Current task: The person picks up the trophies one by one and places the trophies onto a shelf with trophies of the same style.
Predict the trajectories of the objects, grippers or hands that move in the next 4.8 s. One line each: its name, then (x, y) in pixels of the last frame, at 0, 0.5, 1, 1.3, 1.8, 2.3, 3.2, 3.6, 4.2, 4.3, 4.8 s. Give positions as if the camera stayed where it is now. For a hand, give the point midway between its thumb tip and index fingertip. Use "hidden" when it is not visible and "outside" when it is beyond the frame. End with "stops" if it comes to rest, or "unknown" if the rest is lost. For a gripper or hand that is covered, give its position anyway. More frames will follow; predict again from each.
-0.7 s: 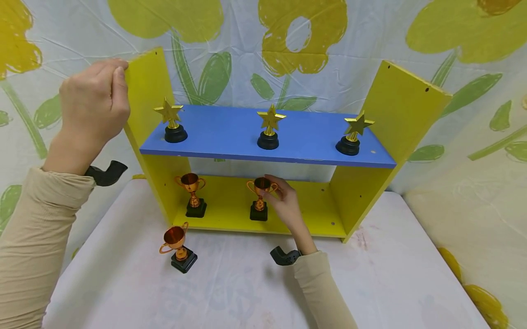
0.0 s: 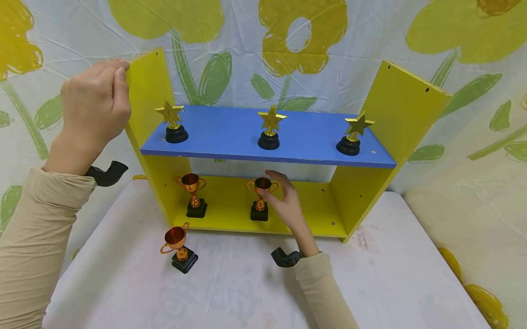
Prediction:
right hand: (271, 181) (266, 183) (261, 185) (258, 185) (250, 185) (238, 185) (216, 193) (205, 199) (195, 210) (194, 212) (186, 222)

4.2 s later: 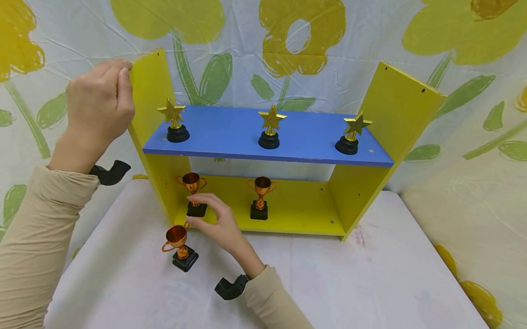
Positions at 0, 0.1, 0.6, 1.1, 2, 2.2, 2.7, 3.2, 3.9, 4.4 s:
bronze cup trophy with black base: (181, 247) (181, 247) (181, 247) (181, 247) (181, 248) (181, 248) (182, 246) (185, 242) (193, 233) (196, 229)
right hand: (196, 209) (195, 211) (187, 220) (182, 230) (181, 236) (181, 235) (182, 234) (186, 230) (194, 219) (198, 214)

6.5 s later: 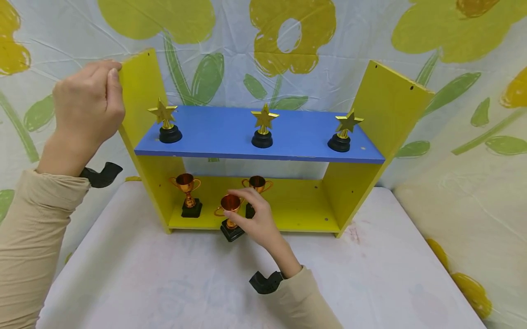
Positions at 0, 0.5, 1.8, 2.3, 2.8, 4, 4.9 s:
bronze cup trophy with black base: (231, 217) (248, 214) (292, 201) (307, 200) (319, 201) (324, 204) (324, 202)
right hand: (235, 203) (253, 200) (303, 186) (318, 186) (331, 187) (336, 188) (335, 188)

